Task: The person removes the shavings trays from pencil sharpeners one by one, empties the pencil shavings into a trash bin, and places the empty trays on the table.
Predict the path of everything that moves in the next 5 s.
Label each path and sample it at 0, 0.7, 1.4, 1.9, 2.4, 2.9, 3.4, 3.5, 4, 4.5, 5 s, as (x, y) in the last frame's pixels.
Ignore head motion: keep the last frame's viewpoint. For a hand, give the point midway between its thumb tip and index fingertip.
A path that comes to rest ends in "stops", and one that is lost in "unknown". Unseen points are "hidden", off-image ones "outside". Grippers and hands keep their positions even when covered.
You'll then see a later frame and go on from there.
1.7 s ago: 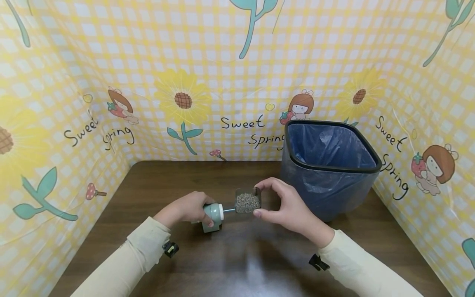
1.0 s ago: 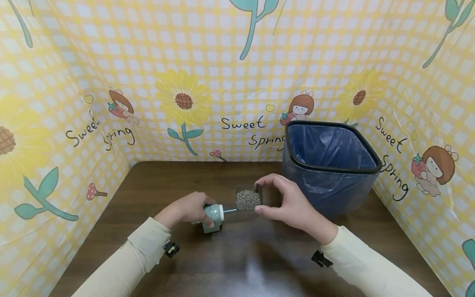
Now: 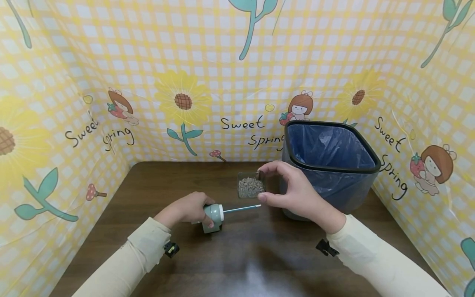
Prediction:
translucent gray shavings tray: (251, 185) (256, 173) (266, 159) (272, 153) (279, 147) (288, 143) (293, 141) (295, 141) (301, 137) (306, 135) (312, 134)
right hand: (251, 183) (256, 171) (267, 158) (273, 153) (280, 147) (288, 143) (292, 141) (294, 141) (300, 138) (306, 137) (310, 135)

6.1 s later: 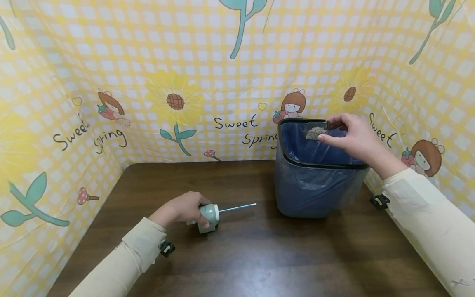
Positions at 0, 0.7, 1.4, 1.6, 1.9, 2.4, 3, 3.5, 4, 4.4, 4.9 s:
translucent gray shavings tray: (315, 130) (318, 131) (318, 133) (319, 133) (320, 132) (321, 133) (323, 132) stops

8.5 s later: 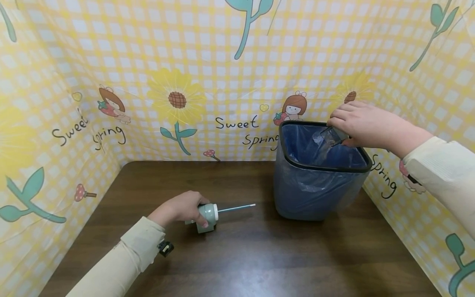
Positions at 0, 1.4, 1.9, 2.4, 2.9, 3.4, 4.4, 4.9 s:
right hand: (327, 136) (324, 129) (324, 127) (323, 128) (322, 129) (321, 131) (321, 131) (321, 127)

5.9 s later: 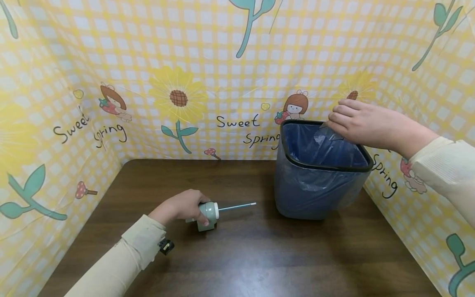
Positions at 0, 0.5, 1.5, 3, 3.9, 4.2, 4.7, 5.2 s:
right hand: (327, 127) (327, 131) (329, 134) (328, 137) (324, 129) (325, 127) stops

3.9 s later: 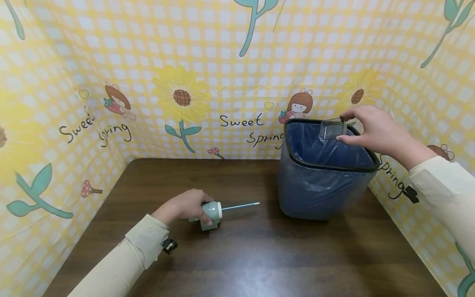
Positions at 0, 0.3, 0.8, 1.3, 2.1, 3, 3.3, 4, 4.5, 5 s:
translucent gray shavings tray: (333, 129) (334, 126) (332, 125) (331, 125) (324, 125) (312, 128) (307, 128) (299, 130) (293, 132) (285, 133)
right hand: (329, 128) (330, 126) (329, 124) (327, 125) (322, 124) (311, 127) (307, 127) (299, 129) (292, 131) (285, 132)

